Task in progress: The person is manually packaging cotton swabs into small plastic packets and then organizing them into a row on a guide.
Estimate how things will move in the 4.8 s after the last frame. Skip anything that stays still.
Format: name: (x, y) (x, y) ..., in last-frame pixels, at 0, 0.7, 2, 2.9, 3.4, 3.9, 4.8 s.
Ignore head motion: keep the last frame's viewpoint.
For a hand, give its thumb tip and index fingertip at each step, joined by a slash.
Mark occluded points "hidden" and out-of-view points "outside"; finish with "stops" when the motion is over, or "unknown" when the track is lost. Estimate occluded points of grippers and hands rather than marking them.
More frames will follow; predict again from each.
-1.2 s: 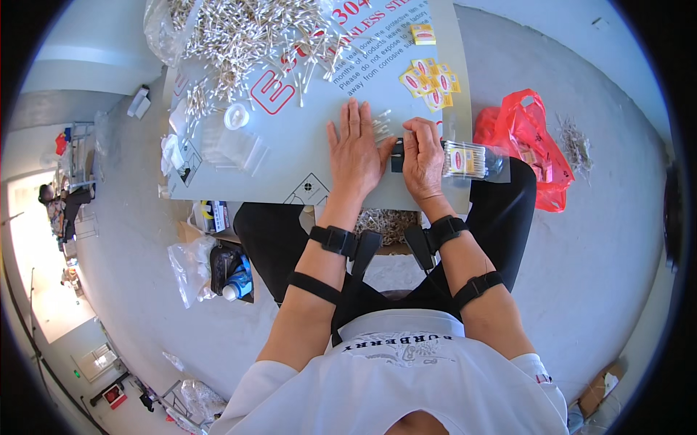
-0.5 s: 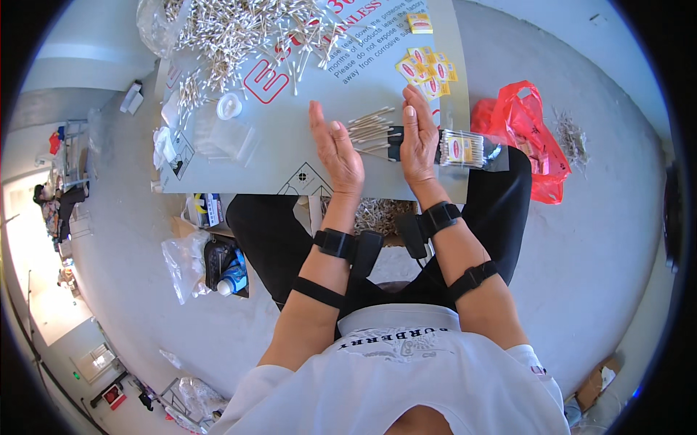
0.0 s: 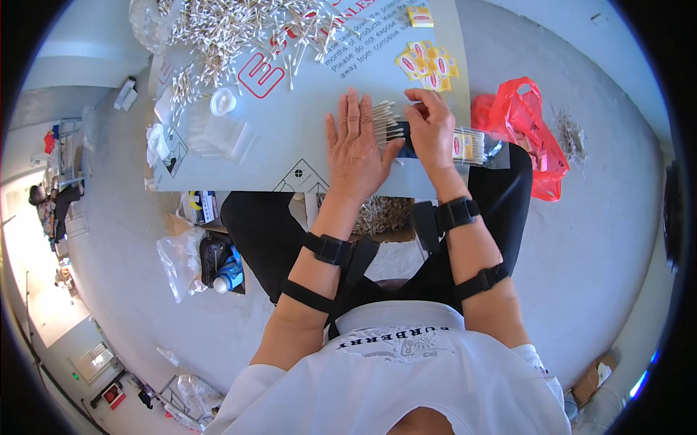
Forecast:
left hand: (390, 135)/(357, 96) (398, 142)/(364, 102) (403, 135)/(370, 99) (374, 139)/(375, 123) (378, 148)/(376, 145) (396, 145)/(371, 106) (375, 144)/(337, 111)
right hand: (411, 108)/(409, 93) (415, 159)/(425, 165) (422, 102)/(426, 110) (407, 218)/(411, 213) (395, 216)/(404, 214) (393, 215)/(402, 213) (396, 113)/(395, 110)

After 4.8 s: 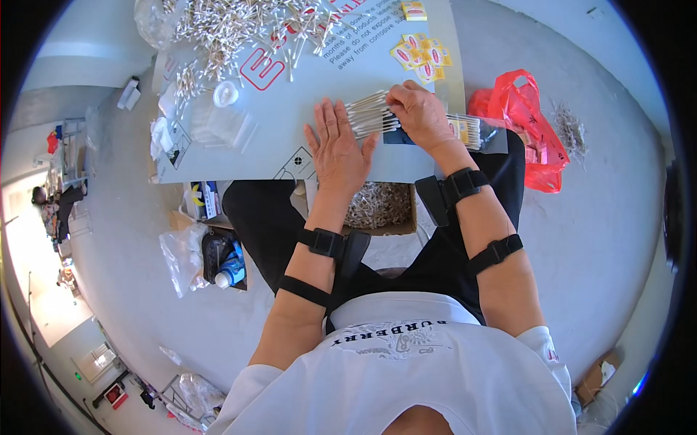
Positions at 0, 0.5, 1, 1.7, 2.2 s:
left hand: (374, 134)/(337, 101) (378, 135)/(341, 97) (373, 137)/(345, 103) (377, 136)/(346, 101) (347, 96)/(330, 77)
right hand: (395, 103)/(393, 101) (394, 104)/(393, 102) (389, 105)/(386, 97) (392, 102)/(393, 104) (403, 83)/(398, 70)

